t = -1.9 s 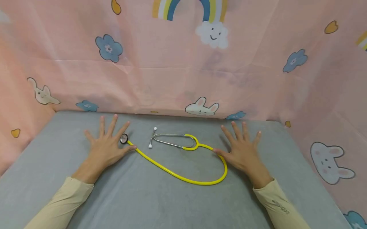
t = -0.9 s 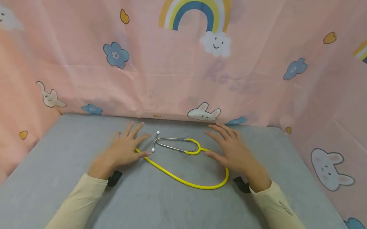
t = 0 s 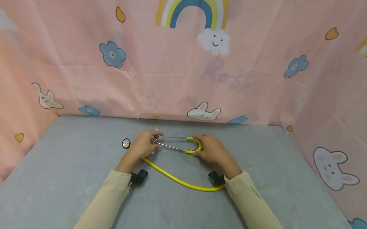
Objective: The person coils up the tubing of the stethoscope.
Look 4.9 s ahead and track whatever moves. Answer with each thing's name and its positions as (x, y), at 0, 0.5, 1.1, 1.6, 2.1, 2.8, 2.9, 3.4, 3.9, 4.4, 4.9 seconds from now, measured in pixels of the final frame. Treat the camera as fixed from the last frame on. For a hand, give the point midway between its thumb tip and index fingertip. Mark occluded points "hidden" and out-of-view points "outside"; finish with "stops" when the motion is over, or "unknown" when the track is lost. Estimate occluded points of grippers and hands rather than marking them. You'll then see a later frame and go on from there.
yellow stethoscope: (185, 151) (185, 142) (181, 135) (187, 137) (192, 153) (195, 159) (195, 160) (197, 149) (195, 152) (193, 152) (188, 132)
left hand: (167, 140) (167, 134) (162, 127) (166, 131) (174, 139) (180, 143) (180, 143) (185, 147) (190, 143) (189, 143) (185, 134)
right hand: (197, 145) (198, 134) (217, 132) (232, 116) (217, 122) (204, 130) (204, 130) (200, 133) (196, 136) (198, 131) (200, 127)

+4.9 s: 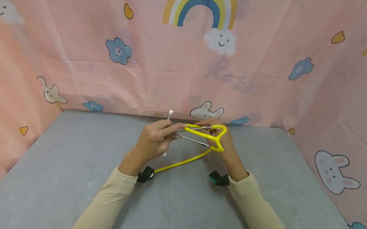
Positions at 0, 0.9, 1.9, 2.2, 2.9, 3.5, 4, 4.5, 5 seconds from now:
yellow stethoscope: (191, 131) (179, 122) (185, 134) (188, 136) (193, 142) (194, 144) (190, 132) (177, 114) (170, 117)
left hand: (189, 132) (176, 121) (186, 137) (189, 140) (193, 145) (196, 145) (191, 136) (175, 119) (171, 118)
right hand: (203, 126) (184, 146) (196, 134) (199, 132) (205, 128) (210, 127) (202, 112) (174, 121) (171, 143)

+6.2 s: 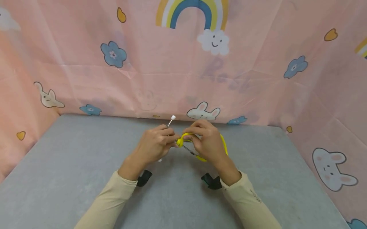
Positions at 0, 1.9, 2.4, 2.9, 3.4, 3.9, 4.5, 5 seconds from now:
yellow stethoscope: (182, 141) (180, 134) (167, 119) (163, 120) (171, 130) (181, 146) (188, 146) (185, 147)
left hand: (185, 142) (185, 136) (171, 120) (168, 119) (177, 130) (185, 148) (193, 150) (191, 149)

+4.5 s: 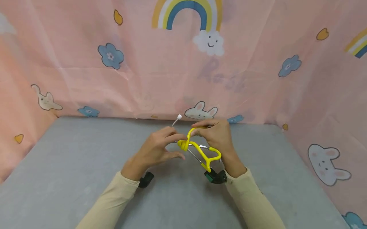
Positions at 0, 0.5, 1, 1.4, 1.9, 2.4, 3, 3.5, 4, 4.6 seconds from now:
yellow stethoscope: (186, 145) (183, 146) (174, 130) (165, 122) (178, 138) (184, 144) stops
left hand: (191, 149) (189, 148) (179, 132) (171, 123) (182, 138) (188, 146) stops

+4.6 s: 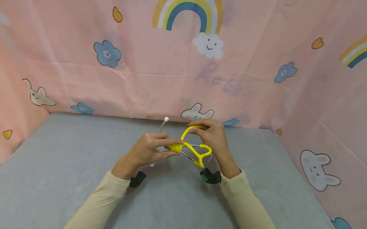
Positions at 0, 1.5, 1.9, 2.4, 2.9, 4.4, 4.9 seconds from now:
yellow stethoscope: (181, 148) (165, 123) (160, 119) (159, 119) (163, 123) (185, 151) (188, 147)
left hand: (185, 150) (170, 125) (165, 120) (166, 120) (168, 123) (187, 152) (192, 149)
right hand: (193, 128) (180, 137) (176, 141) (175, 144) (179, 143) (196, 136) (201, 129)

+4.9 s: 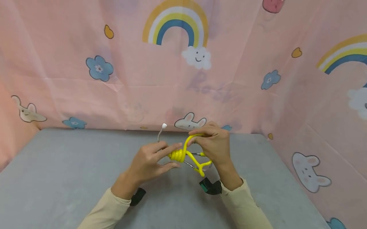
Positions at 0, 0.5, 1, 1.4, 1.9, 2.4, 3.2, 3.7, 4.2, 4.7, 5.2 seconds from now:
yellow stethoscope: (181, 155) (180, 158) (180, 155) (171, 145) (160, 132) (158, 132) (170, 136) (167, 134) (163, 133) (170, 137) (173, 138)
left hand: (186, 156) (185, 161) (187, 156) (178, 145) (164, 132) (163, 131) (172, 137) (169, 140) (167, 137) (174, 141) (177, 142)
right hand: (194, 137) (193, 138) (189, 138) (189, 138) (179, 145) (176, 143) (187, 130) (188, 135) (183, 139) (190, 133) (192, 131)

